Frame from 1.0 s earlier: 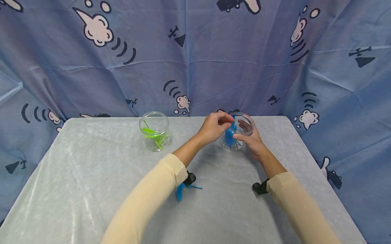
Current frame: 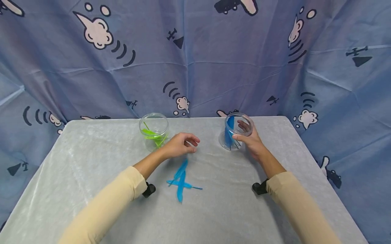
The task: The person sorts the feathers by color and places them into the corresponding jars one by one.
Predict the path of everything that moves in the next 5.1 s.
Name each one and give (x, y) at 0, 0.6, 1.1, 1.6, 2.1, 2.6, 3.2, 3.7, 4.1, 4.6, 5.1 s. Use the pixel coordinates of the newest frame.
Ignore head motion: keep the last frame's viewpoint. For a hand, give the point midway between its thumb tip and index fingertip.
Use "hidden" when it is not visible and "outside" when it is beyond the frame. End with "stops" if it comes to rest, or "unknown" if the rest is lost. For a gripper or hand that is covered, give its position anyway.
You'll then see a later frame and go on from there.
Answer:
blue feather: (179, 172) (179, 172) (178, 172) (178, 173) (179, 173) (179, 172) (178, 171) (186, 154) (195, 143) (205, 133) (214, 123)
left hand: (204, 146) (195, 158) (195, 161) (195, 162) (196, 162) (196, 163) (197, 159) (198, 140) (199, 131) (206, 124) (217, 111)

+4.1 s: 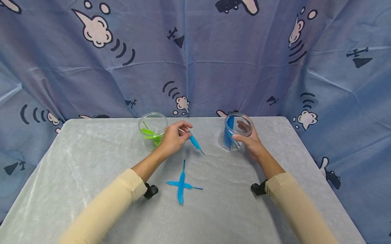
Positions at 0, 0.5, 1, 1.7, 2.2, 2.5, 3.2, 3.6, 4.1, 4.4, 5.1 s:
blue feather: (195, 143) (205, 134) (215, 123) (230, 120) (238, 121) (238, 126) hidden hidden hidden hidden hidden
left hand: (199, 131) (206, 125) (217, 111) (232, 104) (240, 108) (241, 115) (245, 125) (234, 130) (208, 147) (197, 154) (194, 160)

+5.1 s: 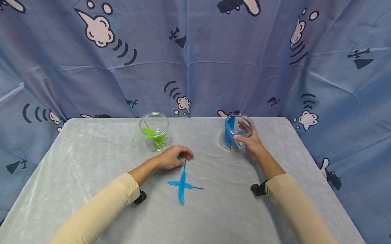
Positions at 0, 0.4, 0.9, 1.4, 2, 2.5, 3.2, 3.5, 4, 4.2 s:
blue feather: (182, 183) (183, 182) (196, 181) (210, 165) (209, 153) (222, 134) (234, 119) (234, 118) (235, 126) (239, 127)
left hand: (195, 160) (195, 161) (196, 161) (200, 156) (206, 139) (213, 122) (221, 108) (225, 109) (233, 115) (238, 117)

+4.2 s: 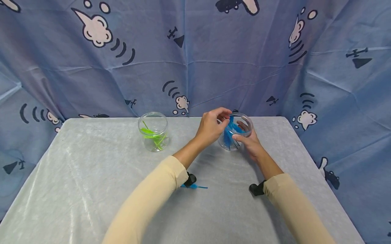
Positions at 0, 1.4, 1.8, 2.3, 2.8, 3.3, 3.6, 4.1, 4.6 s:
left hand: (237, 116) (234, 128) (218, 143) (203, 163) (198, 178) (196, 183) (196, 182) stops

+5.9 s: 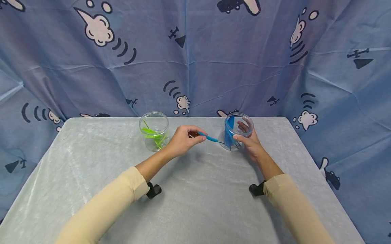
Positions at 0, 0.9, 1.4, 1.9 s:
blue feather: (211, 139) (230, 120) (236, 122) (240, 125)
left hand: (213, 137) (230, 117) (235, 117) (240, 120)

